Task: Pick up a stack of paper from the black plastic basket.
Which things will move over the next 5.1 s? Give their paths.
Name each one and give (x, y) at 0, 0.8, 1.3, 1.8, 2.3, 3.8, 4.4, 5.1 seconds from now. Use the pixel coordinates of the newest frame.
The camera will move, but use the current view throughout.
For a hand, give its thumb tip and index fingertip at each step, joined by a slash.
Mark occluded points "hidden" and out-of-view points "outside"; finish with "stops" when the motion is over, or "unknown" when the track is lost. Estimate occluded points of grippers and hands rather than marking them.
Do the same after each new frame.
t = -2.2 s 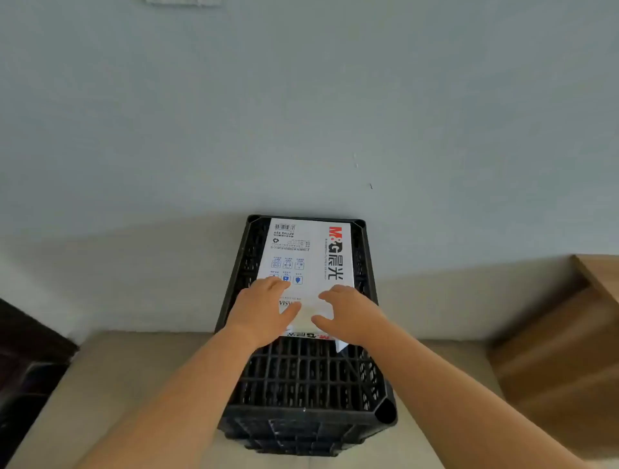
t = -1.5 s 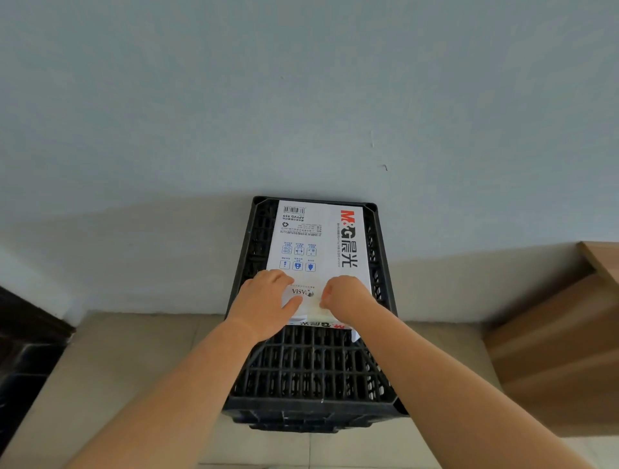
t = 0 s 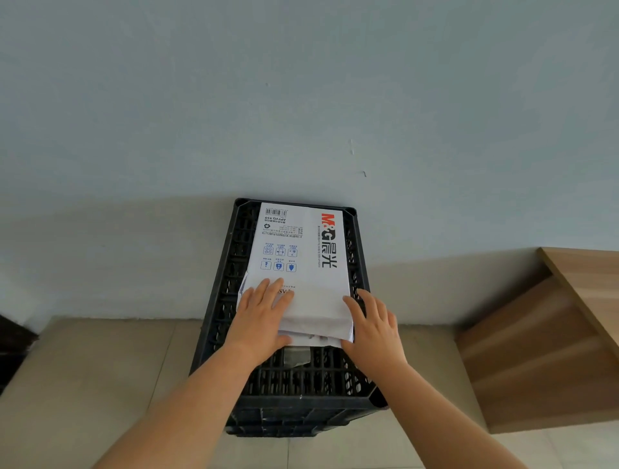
stack of white paper: (308, 339) (308, 339) (308, 339) (308, 339) (296, 326) (300, 354) (311, 398) (281, 467)
left hand: (291, 332)/(291, 286) (297, 322)/(292, 319) (291, 314)/(288, 292) (287, 319)/(290, 298) (284, 307)/(285, 307) (264, 369)/(280, 344) (272, 352)/(279, 350) (251, 364)/(242, 344)
right hand: (339, 336)/(346, 295) (328, 329)/(332, 297) (312, 293)/(309, 287) (313, 290)/(312, 284) (311, 293)/(313, 287) (320, 311)/(323, 299) (347, 344)/(349, 345) (346, 376)/(351, 365)

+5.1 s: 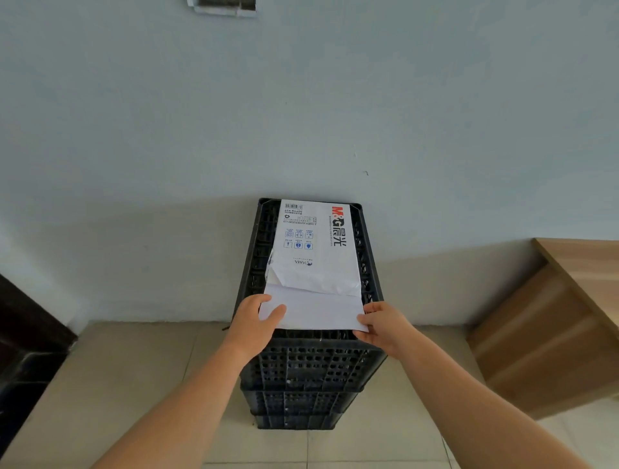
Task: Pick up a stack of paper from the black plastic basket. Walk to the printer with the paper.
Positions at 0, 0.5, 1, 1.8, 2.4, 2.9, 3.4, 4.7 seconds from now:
stack of white paper: (313, 309) (315, 330) (315, 353) (337, 447) (533, 268) outside outside outside
left hand: (282, 305)/(273, 296) (270, 347)/(275, 328) (268, 375)/(266, 349) outside/(244, 441) (418, 314)/(411, 271) outside outside outside
right hand: (357, 320)/(361, 313) (365, 344)/(360, 331) (357, 372)/(354, 353) (395, 455)/(382, 409) (573, 346)/(567, 312) outside outside outside

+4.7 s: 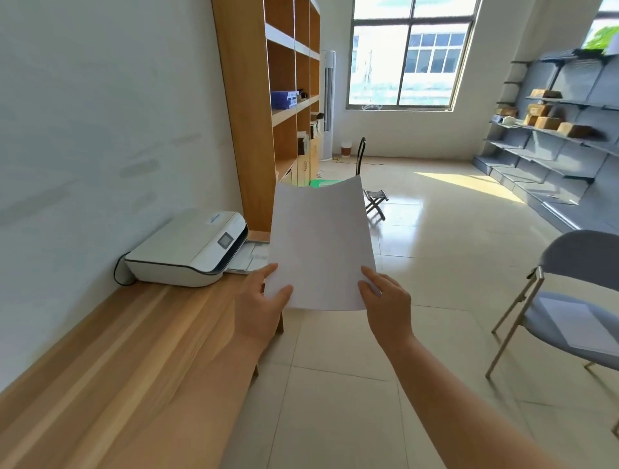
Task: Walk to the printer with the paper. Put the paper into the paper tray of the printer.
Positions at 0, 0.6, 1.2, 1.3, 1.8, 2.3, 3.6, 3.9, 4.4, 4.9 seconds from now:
stack of white paper: (319, 247) (329, 189) (300, 179) (291, 178) (251, 188) (254, 202) (279, 245) (276, 247) (267, 246) (260, 249)
left hand: (290, 285)/(276, 262) (310, 209)/(302, 199) (296, 195)/(284, 189) (290, 194)/(277, 189) (257, 200)/(245, 197) (261, 211)/(251, 211) (295, 260)/(286, 264) (291, 261)/(283, 266) (276, 263)/(265, 265) (264, 263)/(253, 264)
right hand: (363, 285)/(361, 270) (354, 208)/(354, 201) (323, 185)/(320, 182) (314, 184)/(310, 181) (273, 189)/(267, 188) (265, 198)/(259, 199) (298, 236)/(291, 237) (297, 239)/(291, 241) (282, 238)/(277, 240) (272, 240)/(266, 243)

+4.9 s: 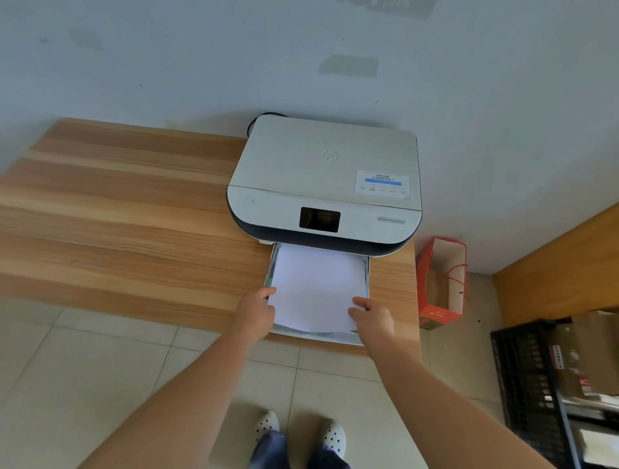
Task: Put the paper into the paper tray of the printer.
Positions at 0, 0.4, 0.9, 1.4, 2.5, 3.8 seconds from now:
left hand: (265, 306)/(272, 284) (269, 296)/(272, 279) (281, 319)/(302, 287) (285, 314)/(308, 288) (284, 323)/(303, 293) (283, 324)/(306, 289)
right hand: (356, 310)/(355, 298) (352, 304)/(355, 292) (335, 332)/(326, 291) (333, 326)/(326, 286) (330, 336)/(325, 291) (326, 336)/(323, 286)

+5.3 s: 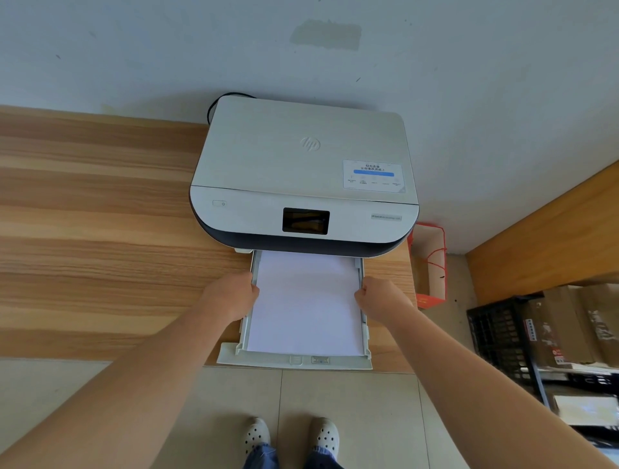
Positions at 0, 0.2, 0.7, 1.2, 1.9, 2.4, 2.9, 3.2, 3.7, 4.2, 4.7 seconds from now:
printer paper tray: (305, 312) (306, 312) (305, 312) (305, 312) (305, 311) (305, 313) (306, 308) (305, 300) (306, 283) (307, 266) (306, 260)
left hand: (252, 282)/(249, 295) (253, 282)/(250, 294) (253, 282)/(250, 294) (253, 283)/(250, 293) (256, 283)/(252, 288) (282, 379)/(288, 322) (275, 357)/(274, 311) (278, 343)/(274, 293) (275, 303)/(278, 259) (272, 272)/(277, 223) (276, 264)/(277, 213)
right hand: (366, 293)/(364, 298) (366, 291)/(364, 296) (366, 293)/(364, 299) (364, 291)/(363, 296) (365, 293)/(364, 294) (316, 381)/(319, 329) (322, 353)/(321, 305) (321, 340)/(325, 290) (325, 304)/(329, 256) (329, 278)/(330, 222) (333, 267)/(333, 217)

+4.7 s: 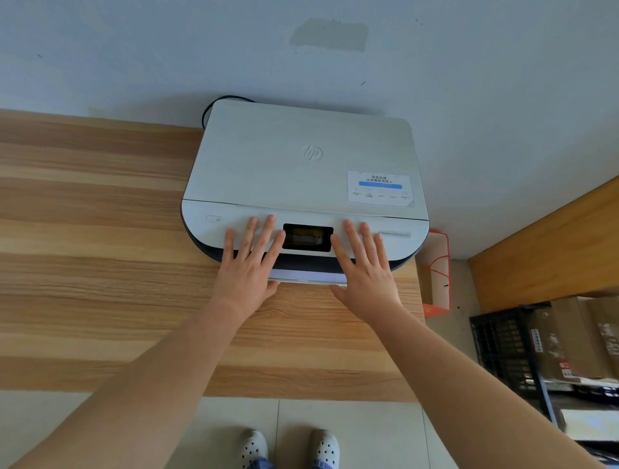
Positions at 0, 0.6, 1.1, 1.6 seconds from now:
left hand: (275, 283)/(277, 229) (272, 275)/(278, 227) (275, 275)/(277, 227) (293, 280)/(283, 233)

